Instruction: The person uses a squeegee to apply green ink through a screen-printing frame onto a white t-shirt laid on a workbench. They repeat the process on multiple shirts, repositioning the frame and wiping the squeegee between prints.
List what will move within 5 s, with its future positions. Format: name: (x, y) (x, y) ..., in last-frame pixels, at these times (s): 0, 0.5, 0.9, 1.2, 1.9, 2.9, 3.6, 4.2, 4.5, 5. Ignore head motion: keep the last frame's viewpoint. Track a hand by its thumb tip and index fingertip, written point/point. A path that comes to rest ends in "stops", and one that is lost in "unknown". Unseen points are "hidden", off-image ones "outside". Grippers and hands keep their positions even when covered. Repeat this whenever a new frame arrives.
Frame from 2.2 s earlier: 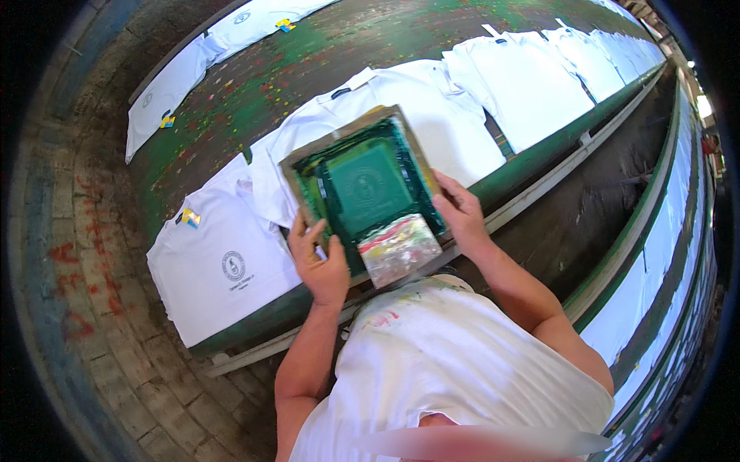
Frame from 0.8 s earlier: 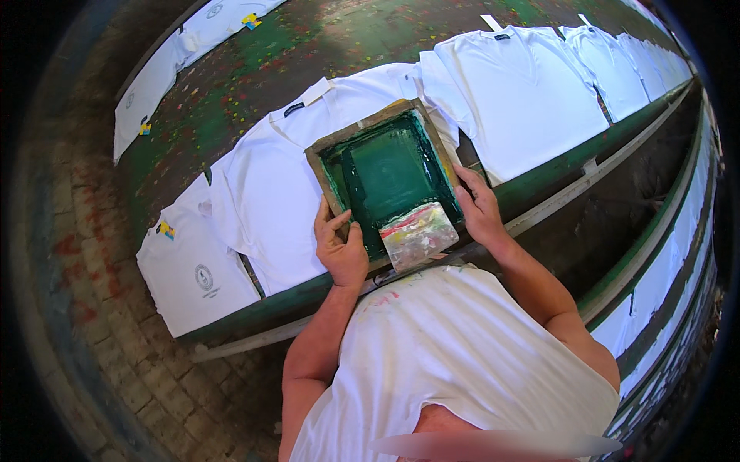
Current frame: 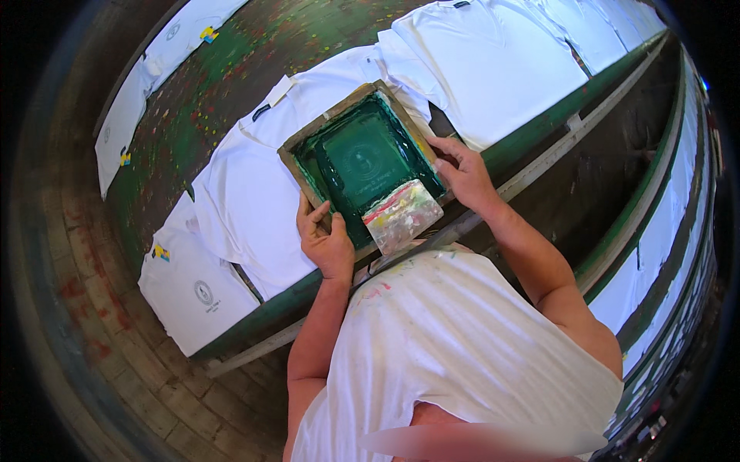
wooden screen-printing frame with green mesh: (364, 167) (368, 168) (369, 168) (367, 167) (359, 170) (371, 173) (369, 168) (365, 166) (363, 162) (457, 107)
paint-stained squeegee: (402, 216) (395, 209) (379, 171) (344, 144) (372, 194) (347, 149) (387, 214) (395, 216) stops
left hand: (337, 213)/(326, 200) (330, 223)/(325, 202) (331, 221)/(329, 200) (321, 229)/(325, 204) (318, 229)/(318, 207) (301, 192)/(304, 135) (302, 187)/(296, 136) (330, 213)/(325, 191) (327, 223)/(328, 204) (418, 159)/(406, 139)
right hand: (436, 162)/(429, 139) (426, 218)/(405, 207) (406, 160)/(384, 157) (374, 142)/(349, 140) (403, 180)/(384, 180) (375, 135)/(348, 139) (412, 214)/(392, 210) (440, 178)/(431, 148) (428, 171)/(422, 144) (514, 115)/(501, 96)

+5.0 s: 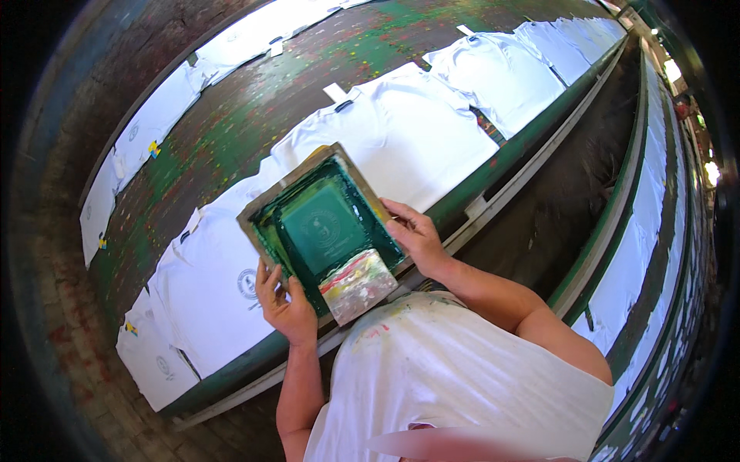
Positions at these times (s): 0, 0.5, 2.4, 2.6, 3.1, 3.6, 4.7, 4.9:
wooden screen-printing frame with green mesh: (325, 229) (417, 150) (463, 149) (443, 154) (426, 160) (427, 160) (434, 150) (432, 155)
paint-stained squeegee: (357, 286) (357, 286) (357, 286) (357, 286) (357, 286) (357, 286) (454, 184) (453, 183)
left hand: (294, 280)/(280, 266) (379, 224)/(339, 197) (442, 186)/(414, 162) (423, 197)/(406, 176) (408, 203)/(401, 191) (405, 201)/(400, 193) (389, 185)/(377, 149) (376, 172)/(374, 129)
right hand: (386, 225)/(380, 203) (503, 147)/(474, 130) (518, 138)/(505, 128) (496, 146)/(486, 130) (478, 154)/(468, 138) (477, 155)/(466, 140) (470, 186)/(457, 179) (472, 178)/(457, 176)

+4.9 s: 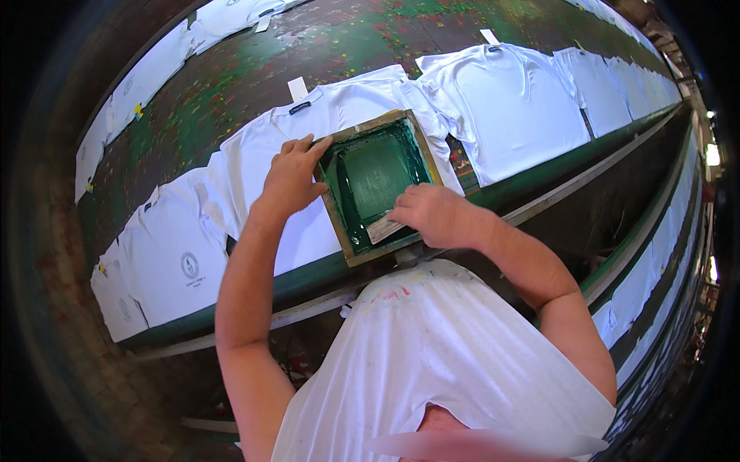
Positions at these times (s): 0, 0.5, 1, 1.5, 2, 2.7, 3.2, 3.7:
paint-stained squeegee: (391, 224) (367, 146) (392, 213) (397, 186) (396, 182) (378, 170) (378, 247) (384, 261)
left hand: (319, 186)/(327, 139) (320, 187)/(333, 142) (318, 185)/(331, 141) (314, 187)/(327, 139) (312, 189)/(326, 141) (317, 181)/(331, 136) (329, 179)/(335, 134) (346, 202)/(332, 180)
right hand: (415, 224)/(399, 217) (394, 154)/(372, 149) (405, 230)/(392, 220) (399, 177)/(384, 176) (396, 188)/(375, 183) (393, 156)/(371, 152) (419, 219)/(392, 216) (420, 241)/(404, 224)

